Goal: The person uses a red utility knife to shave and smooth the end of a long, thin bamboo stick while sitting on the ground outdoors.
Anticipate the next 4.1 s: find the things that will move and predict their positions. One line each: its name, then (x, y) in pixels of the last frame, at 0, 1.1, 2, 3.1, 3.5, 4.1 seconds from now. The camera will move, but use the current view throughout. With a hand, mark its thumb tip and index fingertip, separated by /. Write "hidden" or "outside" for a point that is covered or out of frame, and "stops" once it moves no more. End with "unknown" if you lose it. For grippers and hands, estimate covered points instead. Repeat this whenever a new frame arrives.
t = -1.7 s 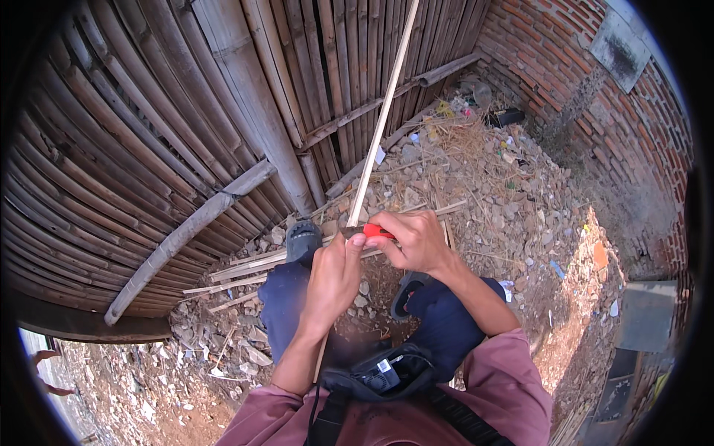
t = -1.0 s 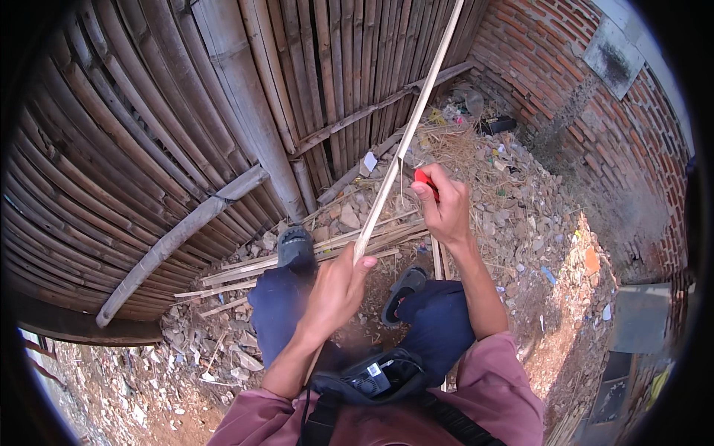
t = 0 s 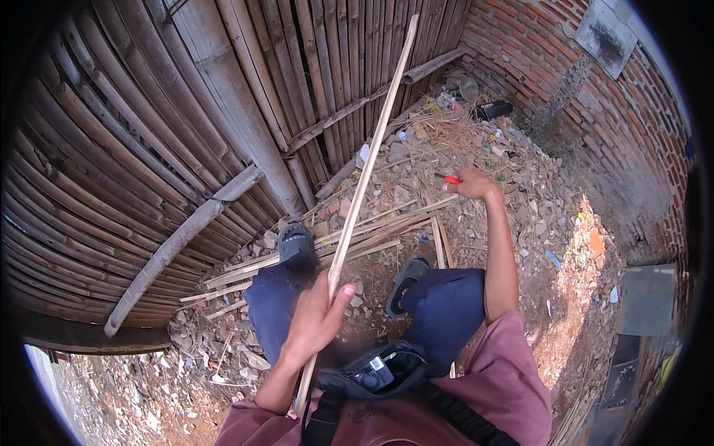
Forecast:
long thin bamboo stick: (359, 195) (357, 180) (354, 173) (394, 172) (367, 174) (401, 178)
red utility knife: (453, 181) (374, 218) (357, 225) (430, 171) (415, 177) (438, 150)
left hand: (352, 283)/(340, 291) (335, 270)/(339, 280) (333, 274)/(322, 279) (368, 263)/(356, 249) (362, 263)/(351, 264) (371, 289)/(363, 267)
right hand: (446, 180)/(454, 179) (369, 221)/(382, 206) (355, 230)/(367, 221) (415, 157)/(406, 154) (404, 183)/(404, 177) (428, 159)/(429, 166)

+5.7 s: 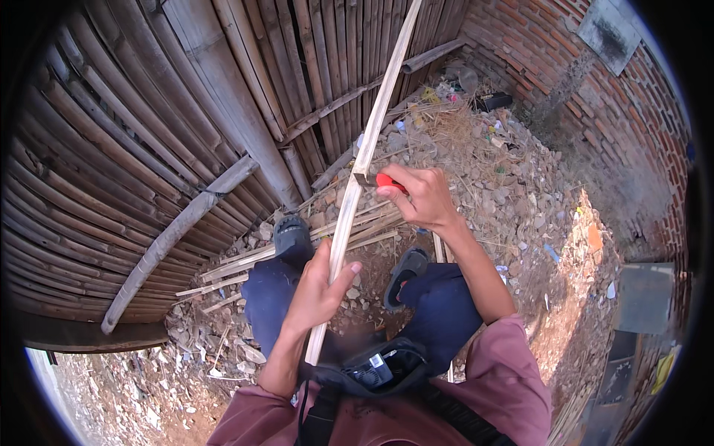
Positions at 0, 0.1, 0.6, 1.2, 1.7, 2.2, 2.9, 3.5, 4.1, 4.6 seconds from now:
long thin bamboo stick: (361, 165) (357, 162) (364, 170) (369, 173) (360, 182) (372, 185) (385, 197) (387, 201) (369, 188) (364, 182)
red utility knife: (386, 182) (382, 176) (485, 116) (383, 206) (396, 205) (383, 217) (454, 125) (439, 162) (378, 244) (351, 273)
left hand: (359, 265)/(347, 255) (356, 261)/(344, 252) (356, 275)/(349, 253) (356, 282)/(348, 255) (354, 286)/(343, 277) (344, 302)/(339, 280) (334, 336)/(326, 323) (331, 339)/(308, 321) (338, 288)/(331, 286) (336, 278)/(335, 278)
right hand: (379, 191)/(385, 178) (375, 185)/(382, 172) (489, 121)/(469, 130) (372, 215)/(386, 201) (389, 206)/(397, 199) (370, 228)/(385, 212) (454, 128)/(441, 134) (410, 153)/(403, 145) (364, 257)/(379, 238) (339, 287)/(360, 267)

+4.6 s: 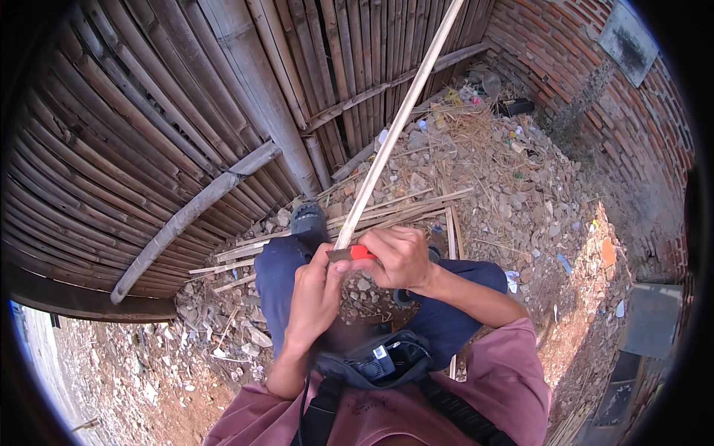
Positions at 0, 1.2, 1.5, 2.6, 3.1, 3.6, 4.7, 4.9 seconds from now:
long thin bamboo stick: (378, 167) (374, 169) (374, 169) (369, 173) (378, 171) (369, 173) (360, 170) (372, 168)
red utility knife: (360, 253) (361, 251) (368, 239) (386, 206) (370, 236) (362, 247) (466, 129) (433, 161)
left hand: (345, 256)/(345, 258) (334, 251)/(344, 267) (337, 247)/(343, 264) (341, 262)/(335, 265) (345, 258)/(337, 260) (342, 251)/(339, 263) (330, 255)/(324, 271) (332, 257)/(327, 268)
right hand: (347, 265)/(369, 248) (346, 260)/(374, 249) (363, 233)/(385, 225) (381, 200)/(405, 198) (358, 246)/(379, 234) (349, 258)/(371, 244) (440, 143)/(453, 154) (429, 164)/(435, 170)

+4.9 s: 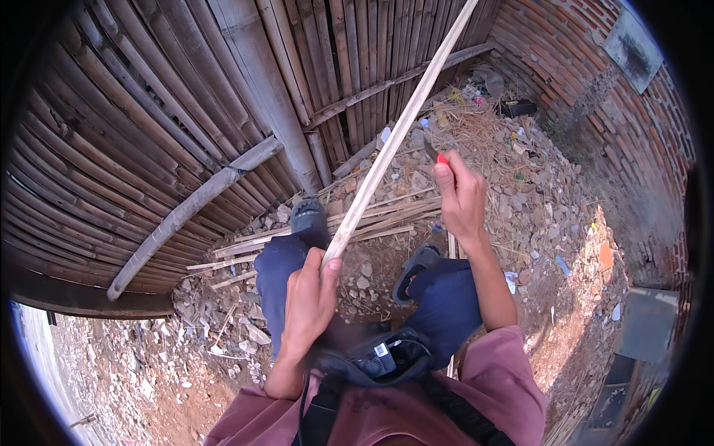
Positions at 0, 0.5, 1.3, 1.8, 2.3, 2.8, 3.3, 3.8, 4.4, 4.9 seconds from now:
long thin bamboo stick: (379, 167) (383, 170) (375, 168) (370, 165) (376, 170) (367, 166) (412, 177) (382, 157) (333, 157) (373, 159)
red utility knife: (442, 162) (369, 247) (378, 225) (376, 233) (371, 236) (466, 143) (445, 159) (384, 199) (506, 118) (379, 203)
left hand: (336, 258)/(331, 268) (343, 255)/(336, 258) (333, 259)/(322, 266) (332, 259)/(336, 257) (339, 257)/(345, 262) (329, 264)/(334, 270) (349, 270)/(352, 276) (332, 257)/(338, 264) (310, 267)/(317, 276) (323, 269)/(328, 282)
right hand: (438, 165)/(443, 171) (356, 257)/(378, 242) (383, 206)/(406, 206) (361, 244)/(384, 231) (358, 246)/(383, 230) (467, 145)/(453, 158) (414, 154)/(403, 162) (372, 206)/(388, 199) (488, 118)/(489, 130) (367, 215)/(386, 200)

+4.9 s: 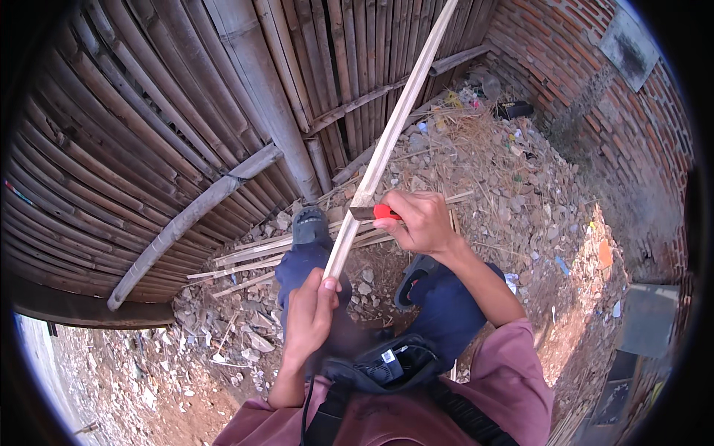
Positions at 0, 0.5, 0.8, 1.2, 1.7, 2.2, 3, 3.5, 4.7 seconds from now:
long thin bamboo stick: (376, 167) (371, 166) (387, 167) (386, 167) (392, 171) (398, 191) (396, 177) (392, 173) (405, 182)
red utility knife: (384, 212) (406, 197) (429, 164) (399, 197) (461, 130) (449, 168) (392, 234) (380, 246) (417, 215)
left hand: (329, 278)/(334, 291) (324, 279)/(331, 293) (326, 282)/(332, 298) (326, 283)/(331, 298) (316, 294)/(322, 310) (321, 311)/(316, 318) (365, 271)/(353, 262) (363, 260)/(354, 259) (352, 288)/(343, 294)
right hand: (372, 224)/(390, 209) (395, 202)/(414, 194) (407, 174)/(425, 173) (386, 207)/(409, 196) (454, 130)/(457, 137) (426, 159)/(411, 154) (382, 244)/(395, 229) (370, 260)/(388, 243) (404, 223)/(419, 211)

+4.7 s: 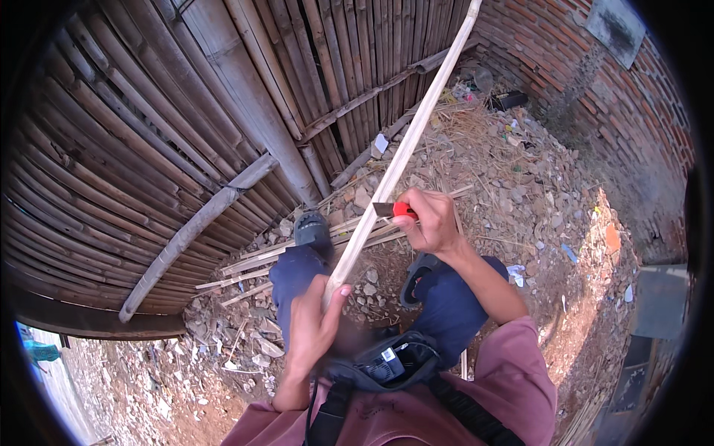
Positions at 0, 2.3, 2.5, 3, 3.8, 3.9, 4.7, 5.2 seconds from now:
long thin bamboo stick: (390, 178) (378, 172) (374, 173) (364, 174) (366, 173) (365, 173) (377, 171) (383, 173)
red utility knife: (403, 210) (366, 256) (365, 251) (363, 253) (360, 254) (359, 254) (394, 199) (372, 240)
left hand: (345, 285)/(337, 292) (348, 270)/(350, 264) (348, 274)/(349, 260) (345, 264)/(345, 263) (341, 265)/(338, 263) (341, 266)/(336, 264) (339, 279)/(335, 280) (340, 280)/(335, 278)
right hand: (389, 218)/(406, 206) (358, 269)/(372, 249) (355, 264)/(371, 245) (355, 267)/(372, 247) (354, 267)/(372, 250) (353, 266)/(372, 250) (381, 205)/(402, 198) (360, 254)/(379, 236)

